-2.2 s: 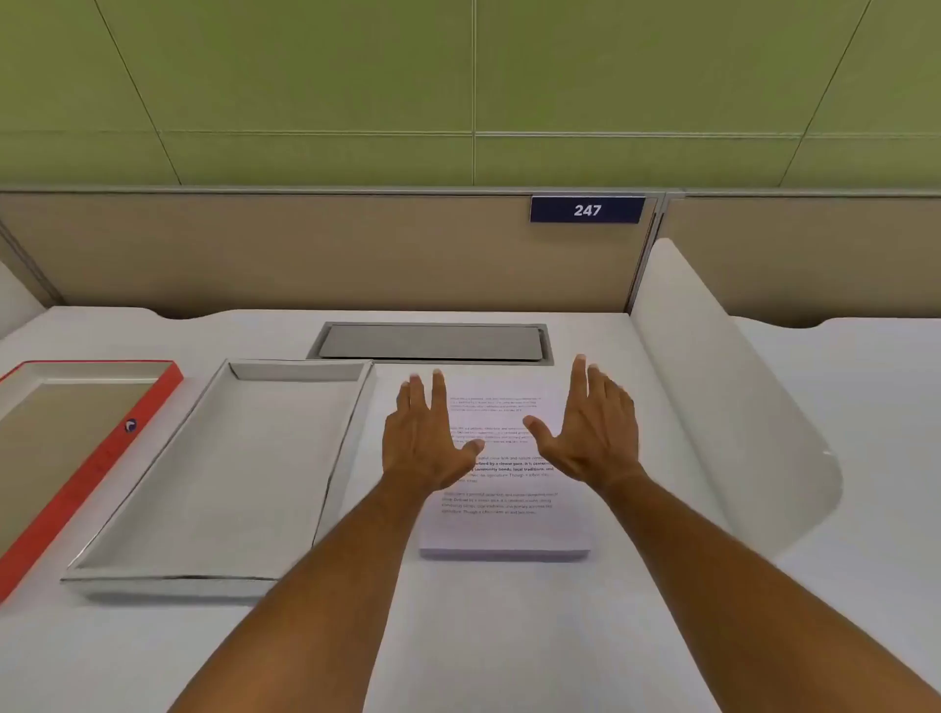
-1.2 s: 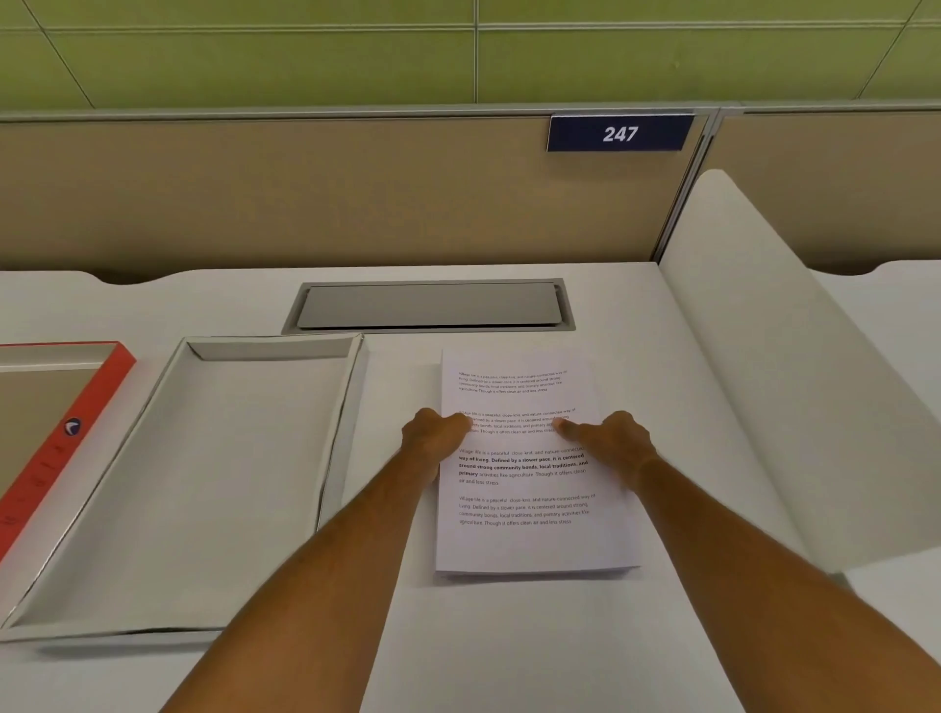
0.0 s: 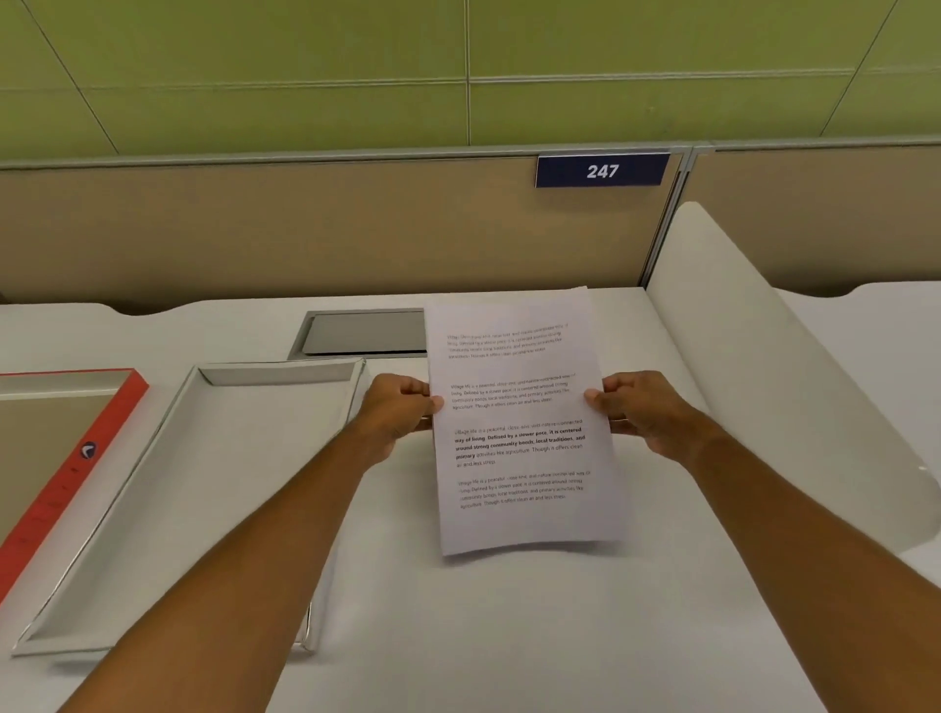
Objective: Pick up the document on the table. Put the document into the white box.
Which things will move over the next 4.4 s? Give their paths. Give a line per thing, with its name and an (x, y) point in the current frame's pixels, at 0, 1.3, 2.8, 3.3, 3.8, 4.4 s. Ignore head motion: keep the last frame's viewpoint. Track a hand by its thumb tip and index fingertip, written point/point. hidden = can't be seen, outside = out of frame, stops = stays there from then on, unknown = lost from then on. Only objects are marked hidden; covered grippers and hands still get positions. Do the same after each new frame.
stack of printed white paper: (520, 413) (514, 392) (478, 386) (336, 415) (217, 474) (233, 478)
left hand: (439, 405)/(437, 403) (430, 381)/(419, 362) (373, 373)/(367, 361) (217, 401)/(216, 401) (131, 455)/(119, 442) (172, 446)/(157, 443)
right hand: (584, 396)/(587, 400) (605, 387)/(605, 366) (570, 367)/(564, 353) (416, 377)/(424, 372) (298, 442)/(307, 437) (295, 447)/(308, 444)

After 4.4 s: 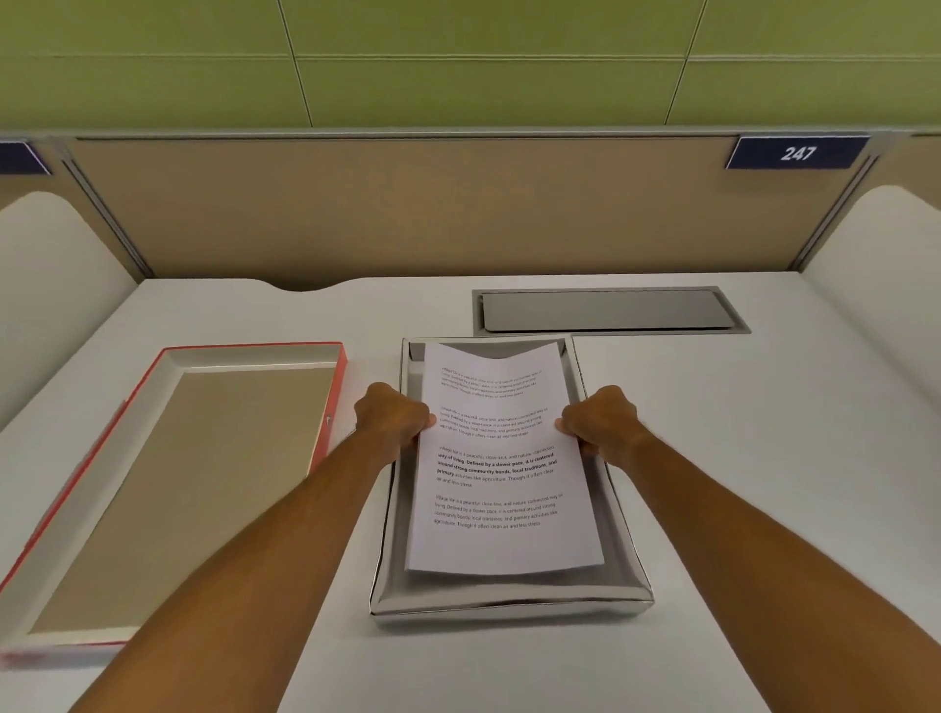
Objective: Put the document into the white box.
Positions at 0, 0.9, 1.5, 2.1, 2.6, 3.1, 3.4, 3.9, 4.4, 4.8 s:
left hand: (435, 417)/(415, 414) (448, 435)/(437, 426) (471, 577)/(440, 458) (467, 565)/(436, 461) (440, 408)/(426, 435) (404, 372)/(421, 432) (399, 362)/(407, 419) (393, 356)/(408, 415) (418, 366)/(427, 406) (435, 420)/(379, 373)
right hand: (557, 420)/(572, 416) (552, 434)/(561, 426) (563, 585)/(546, 463) (567, 571)/(547, 458) (543, 420)/(550, 414) (559, 381)/(550, 417) (549, 349)/(542, 375) (497, 312)/(513, 362) (504, 308)/(506, 351) (460, 405)/(494, 347)

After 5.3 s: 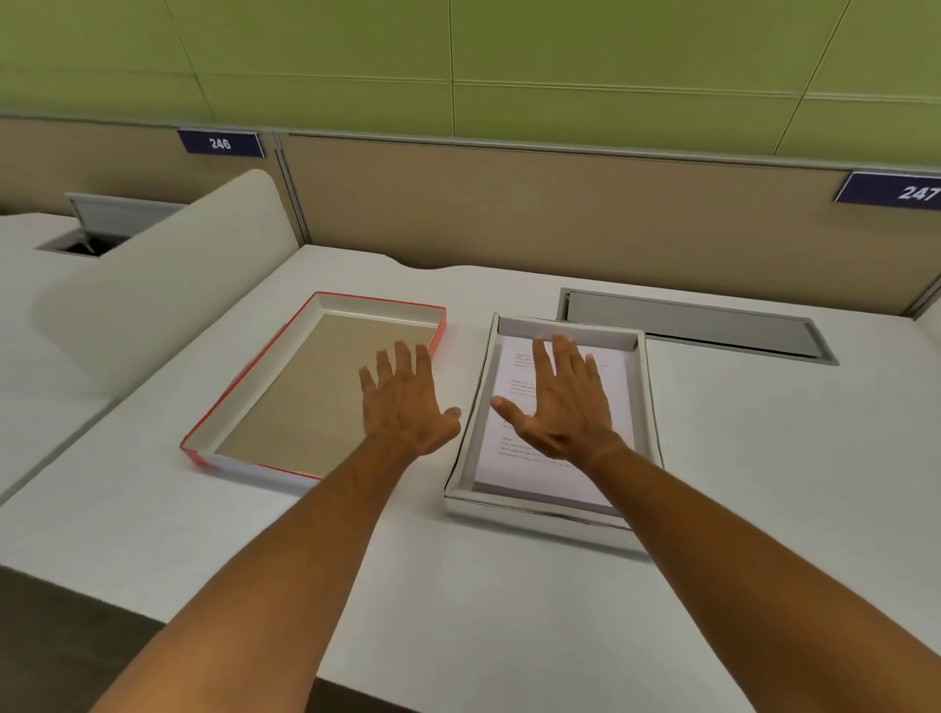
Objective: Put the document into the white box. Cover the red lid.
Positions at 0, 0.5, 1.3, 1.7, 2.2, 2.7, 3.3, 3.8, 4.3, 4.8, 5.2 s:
red box lid: (331, 385) (329, 387) (355, 338) (381, 280) (458, 309) (561, 378) (576, 399) (569, 412) (564, 418) stops
left hand: (455, 407)/(417, 344) (398, 395)/(395, 387) (378, 286)/(376, 287) (294, 169)/(305, 179) (347, 262)/(360, 265) (468, 343)/(464, 353) (487, 368)/(478, 375) (482, 380)/(473, 388) (478, 404)/(473, 400) stops
right hand: (495, 398)/(537, 338) (467, 397)/(515, 347) (463, 347)/(503, 317) (453, 310)/(444, 330) (557, 307)/(548, 320) (662, 362)/(654, 370) (671, 385)/(660, 392) (659, 394)/(651, 404) (649, 421)/(655, 427) stops

